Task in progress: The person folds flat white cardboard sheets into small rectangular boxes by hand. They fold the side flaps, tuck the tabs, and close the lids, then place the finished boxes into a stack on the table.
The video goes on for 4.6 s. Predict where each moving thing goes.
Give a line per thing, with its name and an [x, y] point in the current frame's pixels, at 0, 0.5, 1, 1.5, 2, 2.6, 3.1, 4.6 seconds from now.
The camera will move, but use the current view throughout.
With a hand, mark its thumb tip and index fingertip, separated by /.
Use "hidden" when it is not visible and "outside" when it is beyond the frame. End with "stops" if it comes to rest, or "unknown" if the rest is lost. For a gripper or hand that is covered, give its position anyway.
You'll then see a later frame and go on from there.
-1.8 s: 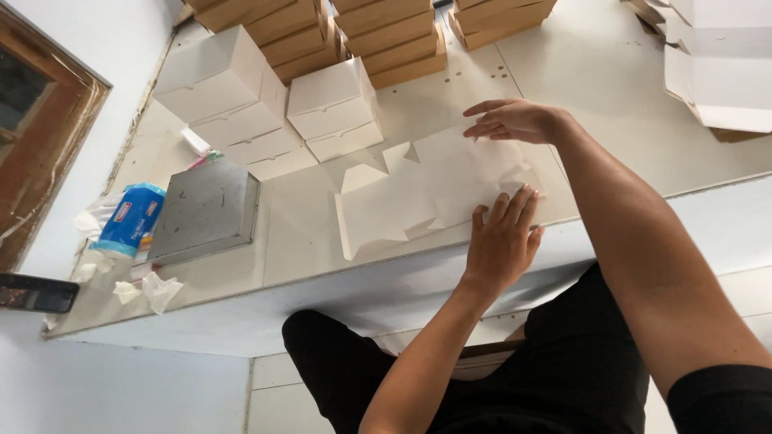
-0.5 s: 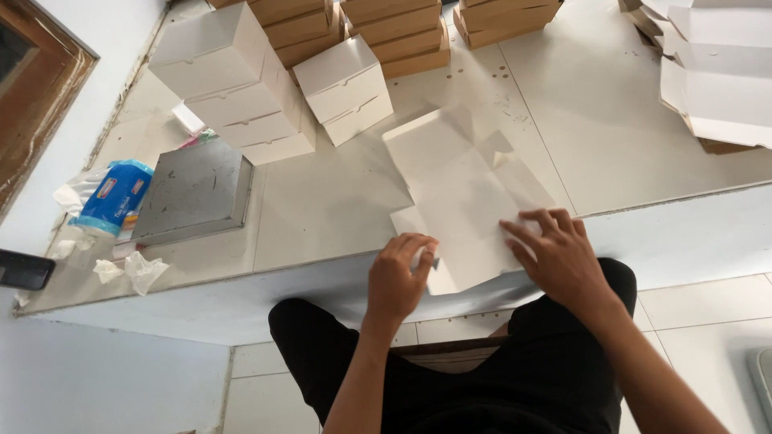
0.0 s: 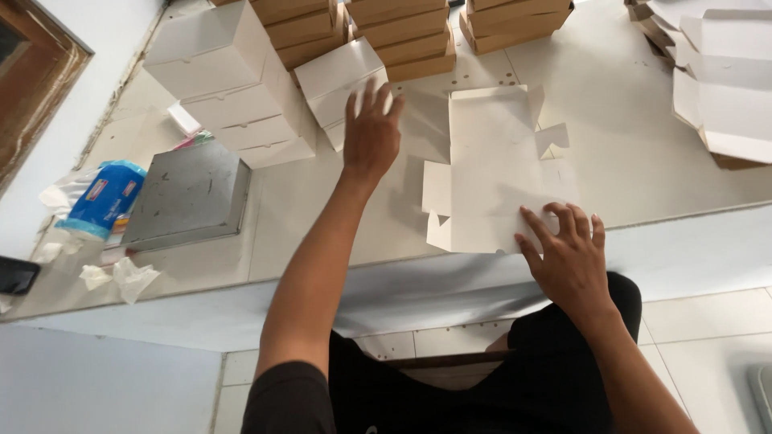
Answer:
white cardboard box blank: [495, 171] [492, 170] [493, 169] [486, 171] [458, 183] [445, 183] [445, 179] [443, 168]
left hand: [383, 122]/[399, 97] [391, 127]/[397, 114] [382, 132]/[389, 125] [424, 122]/[431, 100] [436, 238]/[446, 217] [478, 187]/[464, 164] [479, 180]/[476, 188] [483, 179]/[484, 190]
right hand: [520, 241]/[525, 211] [530, 235]/[526, 209] [531, 235]/[526, 208] [524, 233]/[519, 206] [538, 181]/[537, 165] [522, 151]/[516, 138] [489, 135]/[484, 124] [485, 153]/[484, 136]

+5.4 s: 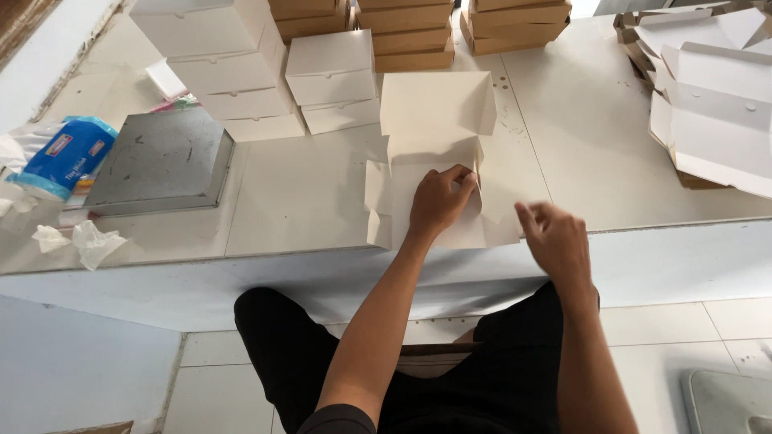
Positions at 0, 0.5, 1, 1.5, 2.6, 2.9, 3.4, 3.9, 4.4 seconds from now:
white cardboard box blank: [437, 163] [435, 154] [433, 148] [426, 147] [417, 147] [419, 144] [422, 143] [420, 141] [431, 141]
left hand: [476, 179]/[472, 186] [475, 178]/[476, 180] [471, 179]/[474, 180] [419, 167]/[438, 163] [393, 193]/[385, 196] [404, 190]/[394, 194] [382, 201]/[401, 180] [389, 188]/[385, 185] [406, 191]/[407, 185]
right hand: [515, 206]/[522, 213] [494, 189]/[492, 198] [487, 178]/[488, 187] [462, 181]/[462, 172] [461, 221]/[452, 225] [452, 204]/[449, 198] [441, 205]/[430, 195] [445, 200]/[433, 192] [438, 205]/[428, 193]

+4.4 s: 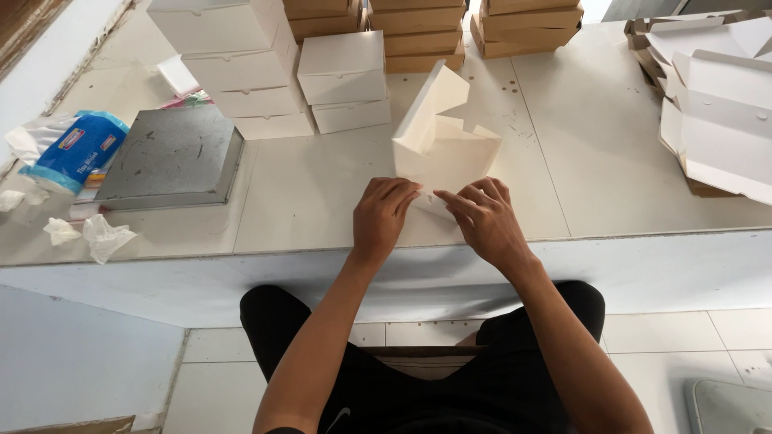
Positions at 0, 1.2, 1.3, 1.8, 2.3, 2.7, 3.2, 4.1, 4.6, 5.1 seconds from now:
white cardboard box blank: [444, 145] [442, 157] [440, 156] [436, 161] [428, 155] [436, 156] [432, 161] [435, 156] [435, 151] [428, 151]
left hand: [418, 193]/[419, 188] [408, 192]/[409, 174] [396, 188]/[399, 171] [390, 174]/[390, 161] [408, 195]/[404, 184] [413, 194]/[413, 196] [415, 193]/[413, 197] [434, 193]/[415, 187] [453, 198]/[440, 190] [442, 194]/[436, 184]
right hand: [449, 208]/[439, 196] [497, 170]/[483, 165] [496, 181]/[484, 161] [474, 185]/[471, 170] [457, 203]/[444, 199] [469, 178]/[494, 173] [455, 181]/[447, 159] [477, 178]/[461, 157] [430, 187]/[427, 153] [430, 191]/[420, 154]

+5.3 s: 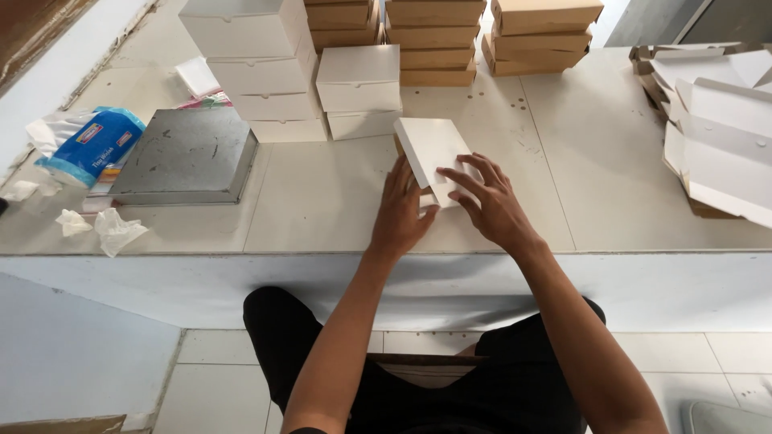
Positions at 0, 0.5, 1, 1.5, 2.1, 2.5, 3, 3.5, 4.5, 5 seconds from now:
white cardboard box blank: [435, 163] [437, 166] [435, 173] [439, 174] [439, 176] [449, 171] [447, 175] [452, 177] [451, 186] [456, 186]
left hand: [438, 207]/[429, 166] [424, 205]/[422, 195] [396, 185]/[383, 158] [410, 181]/[386, 151] [409, 185]/[383, 153] [400, 189]/[396, 161] [415, 214]/[405, 157] [417, 208]/[410, 165] [442, 232]/[406, 160] [439, 233]/[410, 166]
right hand: [450, 196]/[441, 171] [455, 193]/[446, 176] [436, 213]/[458, 189] [456, 203]/[455, 180] [456, 205]/[451, 188] [492, 188]/[476, 178] [474, 177]/[481, 176] [486, 174]/[490, 168] [446, 190]/[438, 173] [456, 151]/[446, 146]

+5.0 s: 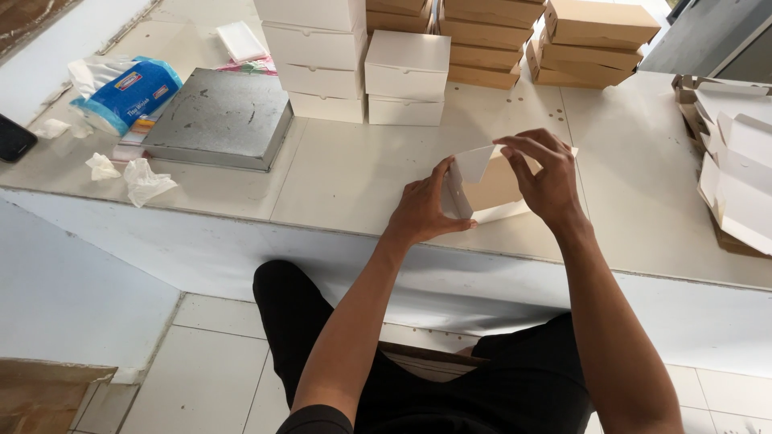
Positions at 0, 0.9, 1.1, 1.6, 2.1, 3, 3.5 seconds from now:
left hand: [472, 228]/[451, 158] [477, 226]/[449, 158] [477, 224]/[450, 158] [474, 223]/[444, 156] [472, 224]/[446, 153] [470, 215]/[470, 168] [467, 204]/[462, 159]
right hand: [505, 147]/[496, 141] [472, 187]/[469, 164] [472, 181]/[469, 161] [467, 191]/[460, 166] [467, 182]/[460, 164] [509, 200]/[520, 170] [512, 209]/[531, 168]

